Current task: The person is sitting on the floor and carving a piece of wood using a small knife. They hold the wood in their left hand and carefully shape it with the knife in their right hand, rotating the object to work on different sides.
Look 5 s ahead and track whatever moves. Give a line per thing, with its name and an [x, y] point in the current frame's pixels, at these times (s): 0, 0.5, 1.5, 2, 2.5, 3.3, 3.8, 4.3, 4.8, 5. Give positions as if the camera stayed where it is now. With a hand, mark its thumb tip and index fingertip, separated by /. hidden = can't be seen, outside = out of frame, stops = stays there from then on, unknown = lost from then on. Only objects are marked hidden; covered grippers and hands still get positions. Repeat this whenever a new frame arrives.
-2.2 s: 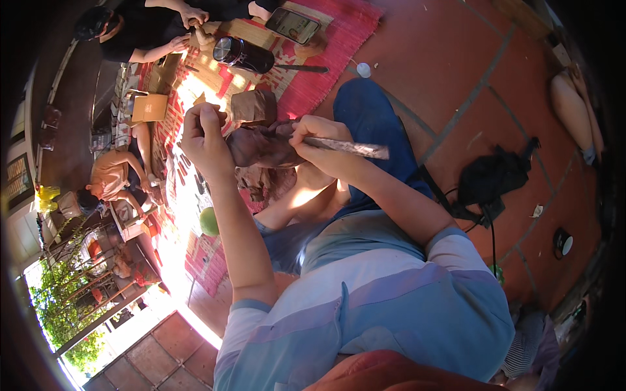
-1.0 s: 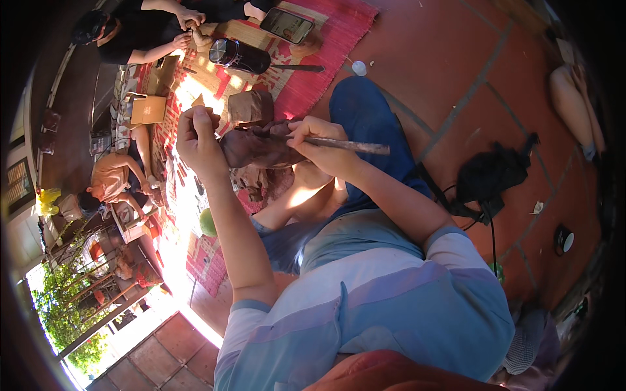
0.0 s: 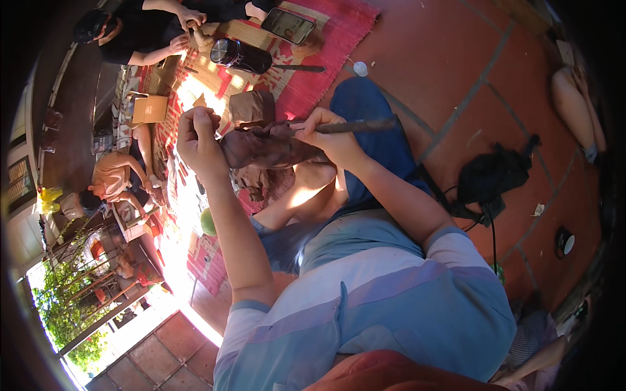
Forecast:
flat metal carving knife: [342, 127] [338, 118] [335, 116] [340, 117] [330, 118] [331, 115] [339, 108] stops
right hand: [301, 133]/[310, 130] [307, 127]/[314, 122] [305, 126]/[311, 119] [301, 128]/[307, 121] [303, 126]/[311, 122] [306, 120]/[311, 115] [305, 118]/[310, 114] [304, 121]/[310, 115] [299, 122]/[305, 117] [300, 121]/[305, 116]

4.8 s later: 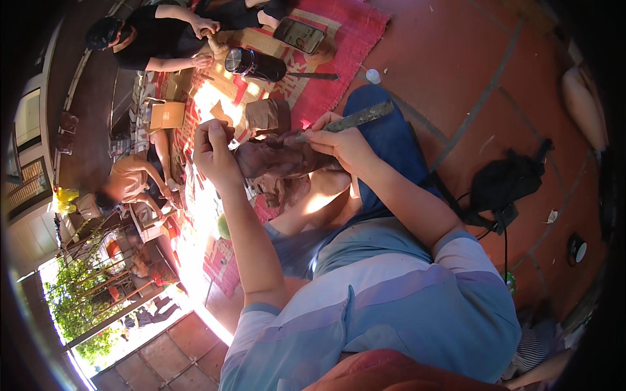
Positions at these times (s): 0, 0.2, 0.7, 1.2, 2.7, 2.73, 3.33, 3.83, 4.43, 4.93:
flat metal carving knife: [346, 121] [349, 120] [339, 115] [342, 108] [405, 154] [403, 157] [405, 163] [395, 158] [396, 153] [405, 150]
left hand: [213, 124]/[223, 124] [212, 125]/[223, 125] [212, 122]/[223, 123] [213, 123]/[223, 124] [308, 201]/[303, 190] [308, 200]/[302, 189] [310, 203]/[303, 209] [310, 204]/[303, 199] [300, 150]/[231, 144] [295, 148]/[263, 133]
right hand: [312, 132]/[317, 126] [313, 130]/[317, 126] [307, 128]/[312, 122] [308, 124]/[312, 118] [383, 159]/[382, 156] [385, 159]/[383, 156] [382, 170]/[385, 168] [375, 161]/[378, 161] [385, 154]/[388, 154] [385, 152]/[384, 141]

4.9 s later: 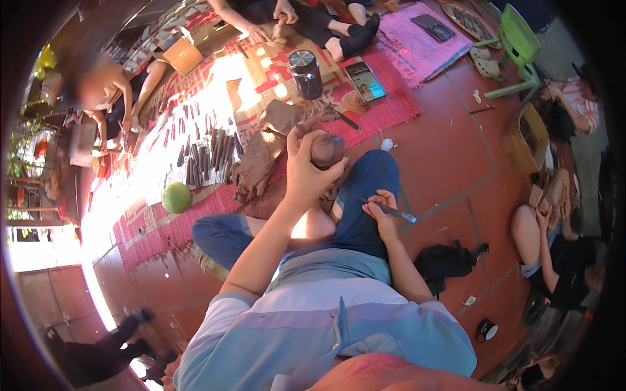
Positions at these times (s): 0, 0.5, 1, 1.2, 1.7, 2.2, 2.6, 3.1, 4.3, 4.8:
dark carved wooden statue: [326, 156] [326, 159] [334, 157] [338, 158] [340, 162] [335, 160] [336, 160] [334, 161] hidden [327, 165]
flat metal carving knife: [388, 209] [391, 199] [419, 175] [406, 190] [391, 171] [373, 156] [375, 156] [374, 149] [373, 144] [376, 150]
left hand: [341, 162]/[325, 135] [337, 159]/[330, 141] [329, 160]/[323, 132] [323, 184]/[315, 146] [333, 153]/[334, 143] [317, 141]/[323, 139] stops
right hand: [372, 203]/[376, 195] [388, 187]/[373, 184] [399, 164]/[400, 158] [389, 176]/[384, 173] [363, 167]/[368, 163] [350, 160]/[352, 158] [351, 159]/[353, 157] [352, 156]/[349, 152] [339, 157]/[340, 151] [347, 158]/[346, 154]

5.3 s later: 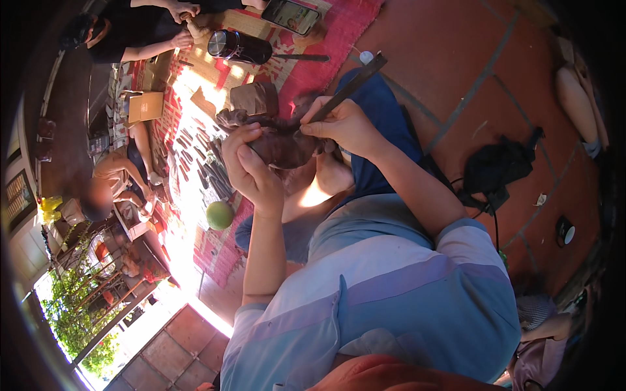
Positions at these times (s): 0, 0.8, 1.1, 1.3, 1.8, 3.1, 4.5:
flat metal carving knife: [340, 95] [336, 87] [332, 87] [329, 84] [325, 85] [390, 101] [399, 99]
left hand: [242, 147]/[255, 132] [243, 147]/[256, 133] [243, 148]/[256, 133] [243, 147]/[256, 133] [240, 148]/[252, 129] [297, 202]/[290, 192] [272, 141]/[229, 123]
right hand: [307, 128]/[308, 120] [308, 117]/[306, 112] [304, 120]/[303, 115] [300, 124]/[302, 117] [301, 119]/[298, 113] [362, 124]/[364, 120] [380, 109]/[381, 108]

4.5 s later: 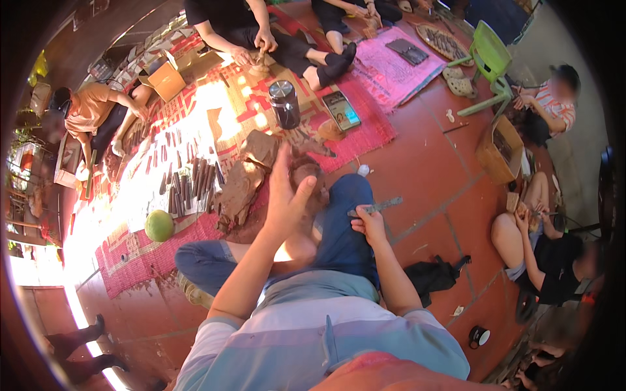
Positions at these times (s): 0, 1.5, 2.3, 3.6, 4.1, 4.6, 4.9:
flat metal carving knife: [376, 207] [372, 171] [354, 180] [370, 167] [377, 174] [359, 175] [364, 174]
left hand: [314, 181]/[281, 149] [330, 185]/[304, 141] [329, 187]/[300, 145] [325, 187]/[299, 138] [325, 193]/[303, 146] [329, 191]/[299, 138] [328, 190]/[299, 141]
right hand: [360, 209]/[359, 209] [338, 158]/[335, 150] [328, 161]/[326, 159] [336, 152]/[336, 150] [333, 159]/[335, 156] stops

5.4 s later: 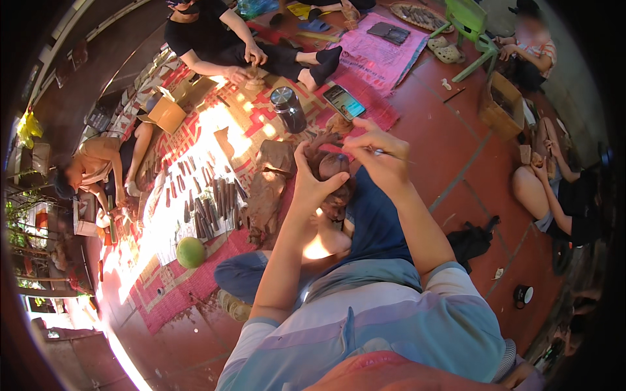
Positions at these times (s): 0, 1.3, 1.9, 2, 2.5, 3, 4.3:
flat metal carving knife: [377, 152] [358, 151] [365, 145] [372, 144] [368, 138] [389, 151] [383, 151]
left hand: [348, 175]/[310, 138] [346, 174]/[311, 136] [345, 175]/[310, 134] [345, 173]/[309, 133] [345, 175]/[308, 134] [321, 155]/[315, 140] [346, 172]/[307, 138]
right hand: [350, 148]/[351, 143] [342, 149]/[341, 142] [345, 146]/[346, 140] [346, 149]/[347, 142] [353, 140]/[354, 134] [367, 146]/[368, 138] [357, 151]/[357, 145]

